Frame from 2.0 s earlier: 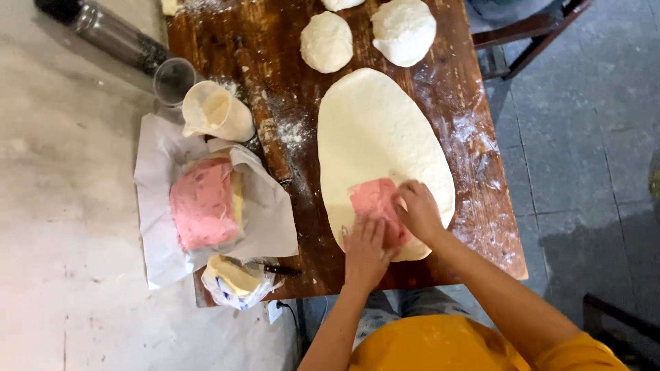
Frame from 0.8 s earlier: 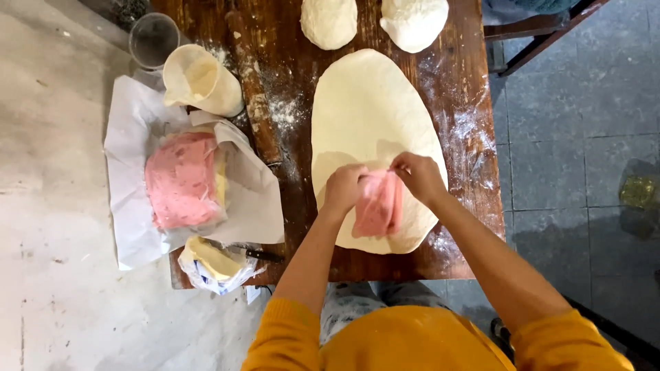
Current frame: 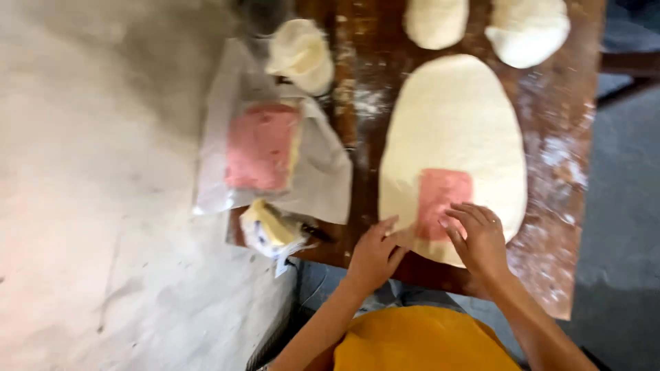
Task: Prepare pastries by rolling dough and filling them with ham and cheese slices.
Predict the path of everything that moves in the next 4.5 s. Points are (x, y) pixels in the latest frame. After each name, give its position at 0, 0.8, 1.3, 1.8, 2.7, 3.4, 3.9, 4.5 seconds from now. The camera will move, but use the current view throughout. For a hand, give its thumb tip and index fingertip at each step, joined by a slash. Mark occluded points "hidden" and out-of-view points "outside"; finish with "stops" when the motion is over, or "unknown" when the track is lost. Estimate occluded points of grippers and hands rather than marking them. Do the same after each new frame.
ham slice: (260, 146) (260, 146) (252, 168) (252, 156) (409, 110) (443, 102) (459, 113) (459, 113)
torn ham slice: hidden hidden hidden hidden (264, 131) (264, 131) (264, 131) (275, 162)
left hand: (405, 248)/(400, 228) (231, 251)/(228, 242) (227, 230)/(226, 221) (224, 230)/(224, 223) (394, 105)/(390, 100) (424, 129)/(439, 111) (316, 204)/(312, 194) (254, 253)/(244, 246)
right hand: (442, 228)/(444, 213) (264, 180)/(255, 167) (260, 177)/(253, 168) (237, 136)/(230, 127) (416, 90)/(411, 78) (466, 133)/(461, 118) (382, 150)/(380, 143) (273, 130)/(278, 125)

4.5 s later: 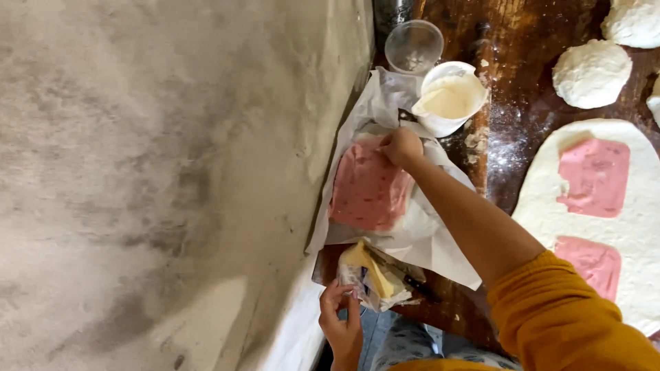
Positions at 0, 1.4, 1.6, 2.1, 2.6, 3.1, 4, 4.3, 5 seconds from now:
torn ham slice: (369, 183) (353, 161) (352, 168) (362, 235) (416, 238) (388, 238) (371, 216) (463, 243) (598, 235)
left hand: (354, 292)/(342, 281) (351, 168)/(351, 160) (344, 183)/(340, 176) (340, 242)/(340, 215) (414, 235)/(403, 230) (400, 224)/(390, 220) (368, 203)/(373, 194) (480, 252)/(493, 229) (592, 244)/(600, 218)
right hand: (377, 150)/(382, 145) (371, 155)/(383, 127) (381, 155)/(387, 138) (414, 211)/(379, 220) (445, 240)/(436, 233) (495, 230)/(468, 221) (410, 183)/(427, 163) (496, 242)/(484, 229) (626, 250)/outside

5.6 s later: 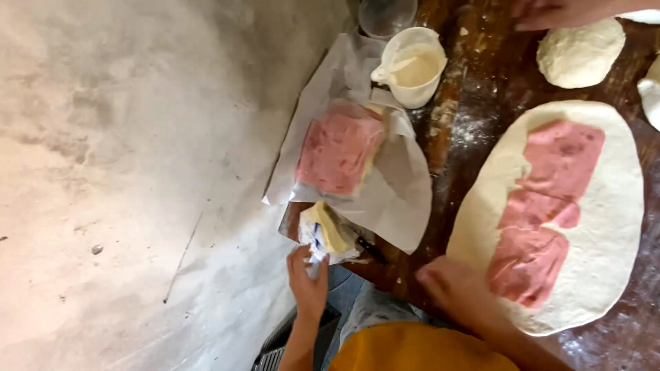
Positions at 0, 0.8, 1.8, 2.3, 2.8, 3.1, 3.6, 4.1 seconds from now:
black-handled knife: (366, 247) (343, 271) (333, 250) (335, 243) (347, 238) (342, 234) (331, 239) (410, 278)
cheese block in plastic wrapper: (327, 231) (316, 234) (315, 226) (314, 226) (303, 239) (299, 256) (306, 298) (306, 298)
thick cheese piece: hidden hidden hidden hidden (328, 225) (325, 222) (304, 203) (348, 212)
left hand: (328, 255)/(315, 246) (307, 247)/(287, 218) (323, 252)/(301, 198) (323, 250)/(302, 198) (320, 254)/(298, 200) (322, 256)/(297, 200) (306, 240)/(289, 193) (355, 202)/(369, 188)
right hand: (429, 274)/(428, 269) (349, 280)/(357, 277) (335, 264)/(338, 261) (339, 258)/(344, 255) (348, 243)/(359, 234) (349, 235)/(360, 232) (333, 248)/(343, 243) (400, 287)/(415, 280)

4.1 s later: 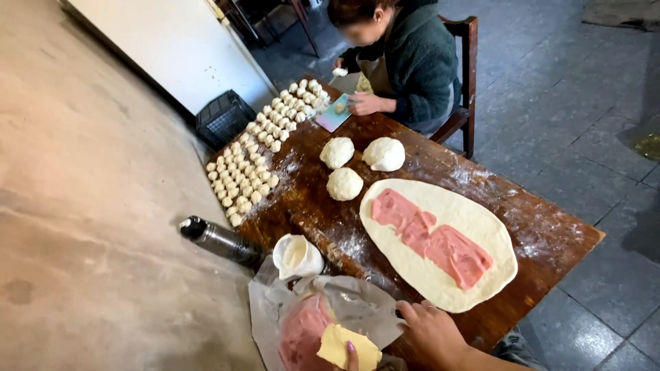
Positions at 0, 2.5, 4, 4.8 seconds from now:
black-handled knife: (399, 313) hidden hidden outside
thick cheese piece: (349, 348) (390, 355) (336, 349) outside
cheese strip: hidden (381, 341) (461, 272) (461, 272)
right hand: (408, 328)/(402, 311) (386, 338)/(385, 342) (415, 335)/(415, 328) outside

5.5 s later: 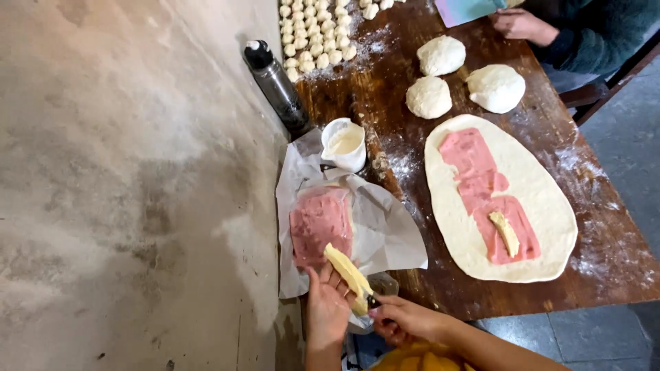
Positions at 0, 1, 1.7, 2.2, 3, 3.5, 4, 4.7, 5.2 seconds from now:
black-handled knife: (368, 298) (574, 258) (556, 201) (525, 165) hidden hidden hidden hidden hidden
thick cheese piece: (348, 270) (594, 218) (554, 162) (534, 131) (533, 147) (533, 147) (533, 147) (533, 147) hidden
cheese strip: hidden (485, 184) (492, 127) stops
left hand: (312, 269)/(335, 254) (481, 173)/(476, 172) (501, 108)/(484, 97) (533, 171)/(522, 143) unknown
right hand: (376, 309)/(383, 310) (562, 278)/(554, 278) (565, 218)/(559, 217) (532, 180)/(533, 185) (599, 209)/(604, 196) (550, 170)/(553, 156) (523, 207)/(521, 196) (577, 308)/(583, 305) (638, 313)/(649, 305)

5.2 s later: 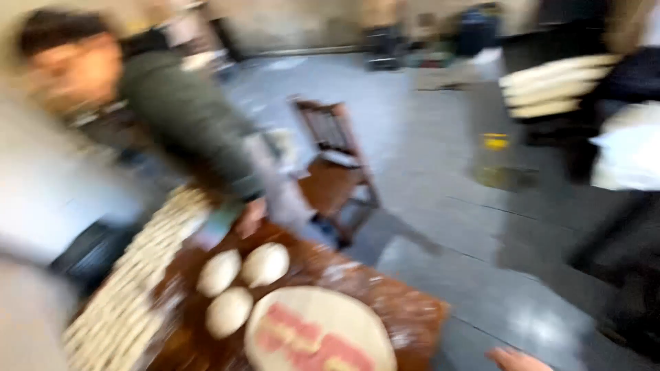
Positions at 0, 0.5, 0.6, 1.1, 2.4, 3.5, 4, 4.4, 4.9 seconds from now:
stack of cheese slices: hidden (648, 144) (648, 144) (648, 144) outside outside outside outside outside
right hand: (485, 370)/(484, 351) (572, 260)/(581, 247) (578, 235)/(588, 227) outside outside outside outside outside outside

